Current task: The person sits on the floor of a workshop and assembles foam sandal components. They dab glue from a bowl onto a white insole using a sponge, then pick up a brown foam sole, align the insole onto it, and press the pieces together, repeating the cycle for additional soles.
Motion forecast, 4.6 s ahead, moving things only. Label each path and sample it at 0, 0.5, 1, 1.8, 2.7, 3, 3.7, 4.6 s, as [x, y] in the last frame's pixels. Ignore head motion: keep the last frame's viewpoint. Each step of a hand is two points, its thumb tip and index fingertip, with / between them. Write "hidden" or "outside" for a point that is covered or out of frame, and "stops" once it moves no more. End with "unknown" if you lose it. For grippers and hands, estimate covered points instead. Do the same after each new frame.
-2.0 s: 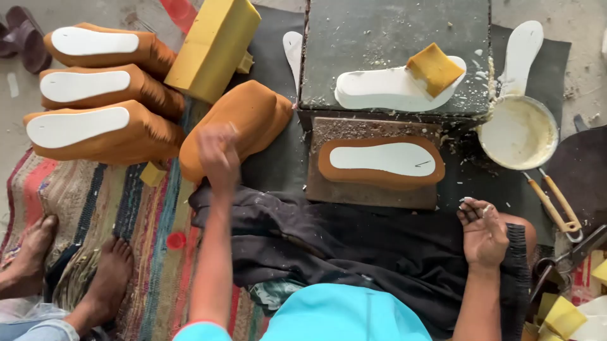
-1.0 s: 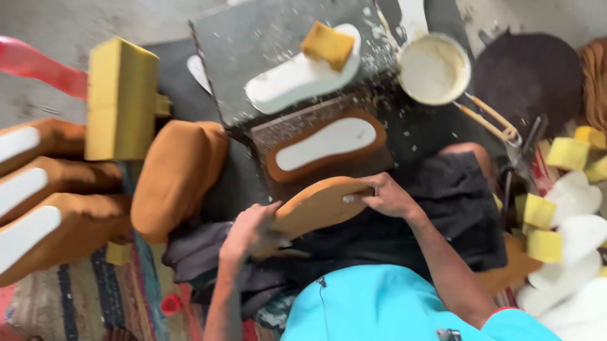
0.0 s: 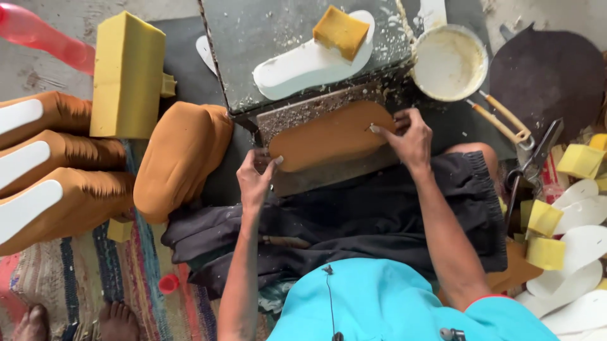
yellow glue sponge: [340, 31] [358, 26] [467, 95] [397, 39] [392, 10] [346, 52] [353, 44] [323, 75]
left hand: [278, 159]/[267, 153] [277, 100]/[265, 85] [287, 105]/[275, 84] [272, 106]/[276, 93] [270, 108]/[282, 91] [267, 111]/[279, 93] [314, 45]/[315, 26] [268, 107]/[268, 96]
right hand: [375, 130]/[396, 120] [364, 45]/[370, 15] [477, 109]/[485, 87] [403, 65]/[395, 37] [392, 30]/[387, 7] [352, 85]/[336, 52] [363, 66]/[358, 46] [330, 97]/[311, 78]

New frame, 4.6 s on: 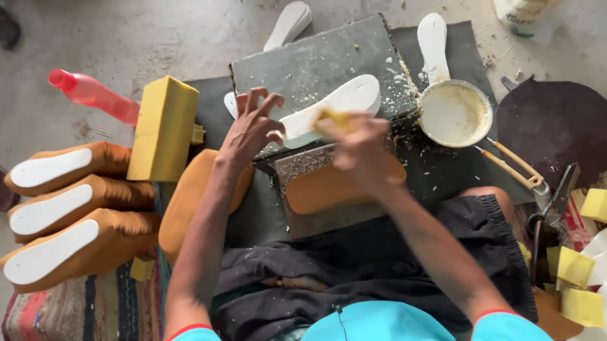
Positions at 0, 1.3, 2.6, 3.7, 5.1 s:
yellow glue sponge: [334, 121] [354, 104] stops
brown foam sole: [188, 201] [188, 201] [188, 201] [200, 192] [318, 238]
white insole: [327, 108] [326, 212] [342, 177] [348, 180] [348, 180]
left hand: [282, 147]/[283, 137] [267, 228]/[264, 219] [298, 186]/[284, 177] [176, 219]/[170, 225] [295, 249]/[300, 241]
right hand: [339, 141]/[323, 123] [378, 190]/[379, 177] [374, 199]/[354, 171] [356, 305]/[358, 301] [356, 242]/[352, 223]

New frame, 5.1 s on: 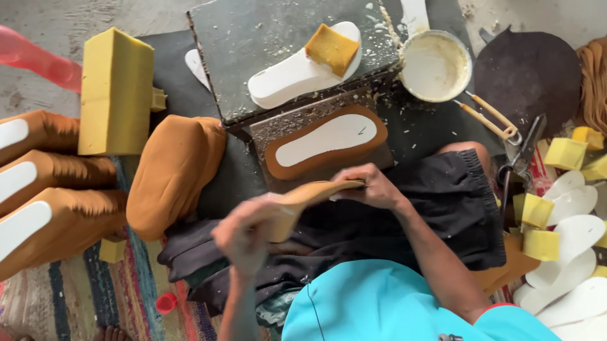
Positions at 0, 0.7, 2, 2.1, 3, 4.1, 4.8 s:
yellow glue sponge: [332, 48] [332, 48] [465, 64] [448, 67] [346, 35] [267, 125] [396, 27]
brown foam sole: [299, 199] [318, 139] [325, 142] stops
left hand: [276, 213]/[280, 203] [263, 159]/[253, 148] [275, 111]/[269, 90] [282, 114]/[274, 92] [254, 107]/[265, 95] [318, 42]/[338, 14] [254, 76]/[251, 72]
right hand: [338, 200]/[332, 181] [362, 127]/[365, 118] [457, 80]/[474, 62] [443, 79]/[449, 67] [352, 60]/[346, 50] [276, 146]/[270, 128] [389, 43]/[406, 15]

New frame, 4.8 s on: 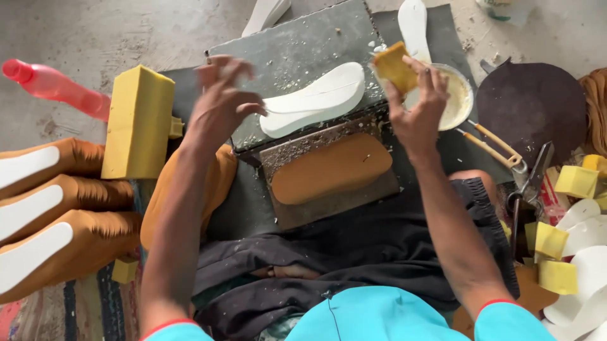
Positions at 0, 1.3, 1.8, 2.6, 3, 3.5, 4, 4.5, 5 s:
yellow glue sponge: [396, 68] [335, 89] stops
brown foam sole: [163, 194] [163, 194] [163, 194] [163, 194] [163, 194] [181, 203] [163, 210] [291, 216] [316, 165]
white insole: [313, 96] [322, 165] [321, 163] [325, 163] [328, 170] [328, 170] [328, 170] [328, 170] hidden
left hand: [264, 111]/[262, 106] [270, 187]/[250, 172] [280, 179]/[265, 170] [289, 180]/[270, 162] [208, 196]/[208, 198] [155, 244]/[148, 250] [135, 240]/[131, 250] [225, 247]/[219, 234] [261, 180]/[255, 174]
right hand: [390, 82]/[405, 58] [363, 156]/[368, 141] [365, 153]/[365, 151] [365, 182]/[340, 162] [351, 221]/[349, 230] [333, 285]/[328, 281] [365, 245]/[369, 238] [318, 211]/[318, 176] [362, 150]/[365, 141]

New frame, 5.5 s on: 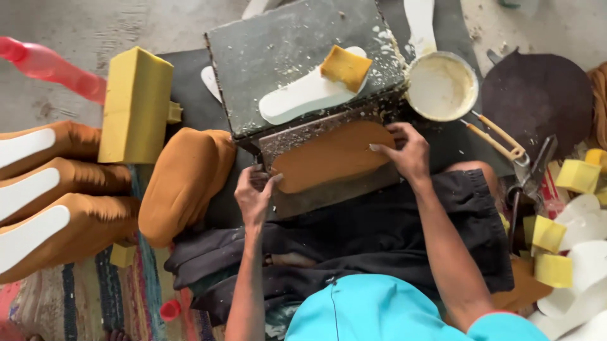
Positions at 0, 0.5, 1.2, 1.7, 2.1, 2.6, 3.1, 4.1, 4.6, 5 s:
yellow glue sponge: [345, 67] [345, 67] [449, 84] [388, 61] [388, 39] [327, 79] [332, 107] [416, 99] [396, 50] [347, 56]
white insole: [309, 91] [309, 91] [309, 91] [309, 91] [309, 91] [309, 91] [309, 91] [323, 78] [319, 85] [274, 144]
left hand: [279, 174]/[267, 171] [255, 160]/[234, 169] [279, 121]/[274, 112] [282, 119]/[279, 109] [280, 118]/[286, 111] [336, 57]/[339, 27] [281, 104]/[288, 76] [285, 121]/[264, 75] [262, 119]/[259, 112] [229, 191]/[225, 183]
right hand: [374, 145]/[387, 130] [411, 148]/[426, 152] [451, 89]/[460, 78] [378, 84]/[383, 56] [384, 59]/[385, 60] [340, 91]/[340, 72] [332, 132]/[331, 104] [410, 113]/[425, 93] [388, 66]/[407, 46] [341, 111]/[346, 80]

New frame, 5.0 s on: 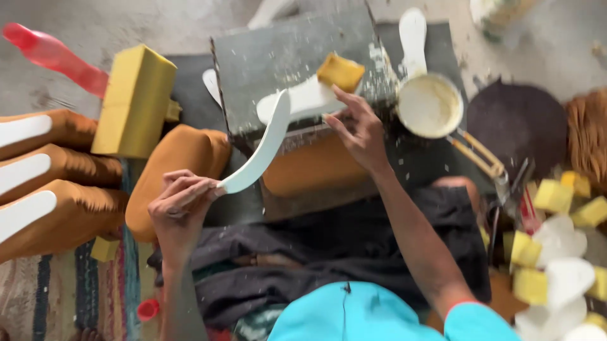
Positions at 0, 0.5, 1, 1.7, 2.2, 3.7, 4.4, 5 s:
brown foam sole: [166, 175] [166, 175] [166, 175] [166, 175] [166, 175] [173, 172] [294, 211] [324, 155]
white insole: [266, 147] [318, 177] [323, 157] [326, 153] [326, 153] [329, 159] [329, 159] hidden
left hand: [219, 192]/[215, 184] [263, 203]/[261, 200] [275, 170]/[256, 158] [284, 166]/[267, 160] [284, 175]/[291, 144] [147, 206]/[136, 214] [244, 213]/[229, 197] [274, 182]/[268, 177]
right hand: [332, 122]/[338, 94] [371, 179]/[375, 177] [366, 153]/[376, 149] [351, 167]/[341, 151] [346, 171]/[337, 153] [412, 173]/[414, 171] [347, 227]/[342, 217] [369, 160]/[371, 152]

